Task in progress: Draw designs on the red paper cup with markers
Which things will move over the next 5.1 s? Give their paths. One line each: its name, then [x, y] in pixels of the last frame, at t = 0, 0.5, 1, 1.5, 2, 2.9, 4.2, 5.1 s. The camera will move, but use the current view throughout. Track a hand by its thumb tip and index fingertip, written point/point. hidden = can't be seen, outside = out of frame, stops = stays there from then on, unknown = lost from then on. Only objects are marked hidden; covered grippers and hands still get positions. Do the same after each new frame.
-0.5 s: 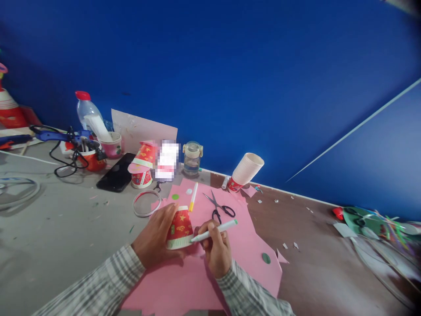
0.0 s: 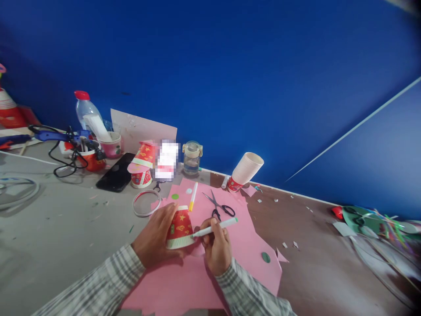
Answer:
white marker with green end: [216, 227] [220, 223] [205, 245] [193, 254] [214, 241] [212, 233] [211, 252] [201, 242]
right hand: [214, 218]/[203, 231] [220, 217]/[208, 211] [196, 238]/[193, 226] [187, 247]/[178, 237] [208, 240]/[195, 234] [206, 231]/[195, 231] [198, 242]/[194, 229] [196, 236]/[189, 225]

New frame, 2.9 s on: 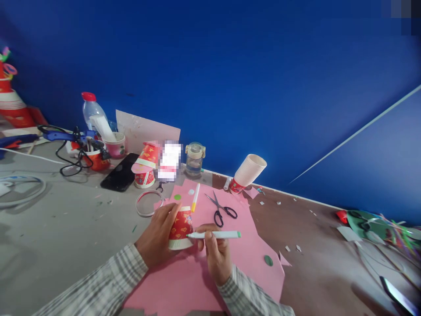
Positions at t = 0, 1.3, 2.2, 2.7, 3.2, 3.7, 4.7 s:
white marker with green end: [214, 234] [213, 253] [203, 243] [203, 242] [203, 243] [204, 240] [212, 241]
left hand: [189, 246]/[181, 204] [187, 263]/[178, 202] [188, 257]/[178, 202] [189, 254]/[178, 202] stops
right hand: [209, 232]/[198, 232] [201, 243]/[197, 230] [198, 237]/[192, 226] [198, 236]/[191, 225] [198, 235]/[191, 225] [197, 232]/[191, 226] [199, 239]/[193, 237]

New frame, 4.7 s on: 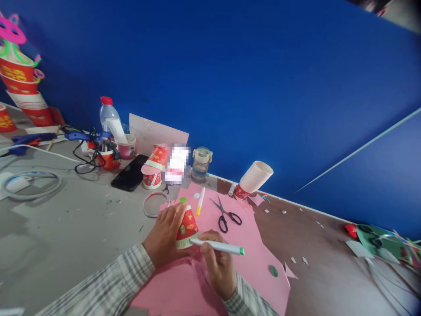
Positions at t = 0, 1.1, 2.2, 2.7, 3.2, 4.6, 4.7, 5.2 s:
white marker with green end: [218, 246] [238, 244] [210, 250] [206, 251] [224, 241] [221, 239] stops
left hand: [195, 256]/[186, 204] [195, 256]/[187, 204] [194, 255]/[180, 202] [196, 251]/[183, 203] [196, 245]/[187, 204] [195, 262]/[188, 207] stops
right hand: [205, 242]/[199, 240] [226, 234]/[219, 224] [204, 240]/[199, 230] [198, 244]/[194, 232] [219, 240]/[204, 231] [212, 235]/[202, 236] [212, 234]/[202, 235] unknown

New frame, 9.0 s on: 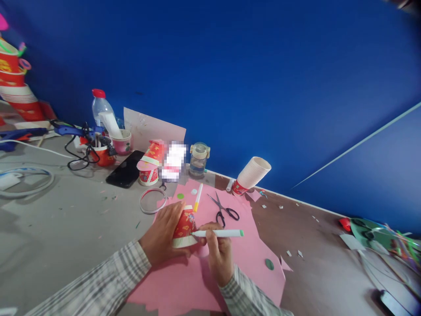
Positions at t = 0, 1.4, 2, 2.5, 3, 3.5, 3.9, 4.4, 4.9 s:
white marker with green end: [218, 233] [219, 238] [214, 240] [220, 235] [218, 234] [218, 233] [217, 238] [217, 240] [206, 243]
right hand: [209, 229]/[199, 233] [208, 235]/[200, 237] [203, 237]/[194, 238] [211, 231]/[201, 236] [211, 231]/[201, 234] [210, 229]/[200, 233] [210, 233]/[199, 237] [206, 235]/[204, 223] [200, 236]/[195, 223]

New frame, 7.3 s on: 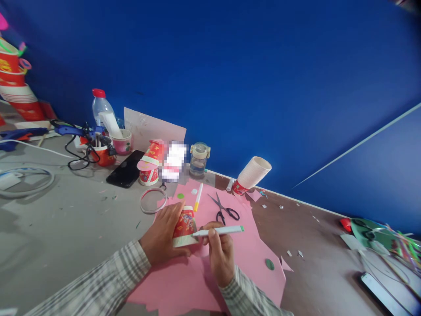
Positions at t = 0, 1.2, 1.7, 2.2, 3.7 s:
red patterned paper cup: [185, 226] [185, 226] [184, 226] [185, 227] [188, 218]
left hand: [190, 256]/[185, 203] [189, 255]/[184, 203] [189, 256]/[184, 203] [189, 256]/[184, 202] [185, 250]/[170, 193]
right hand: [212, 230]/[203, 233] [214, 227]/[206, 232] [216, 226]/[208, 231] [215, 225]/[207, 230] [203, 228]/[203, 216]

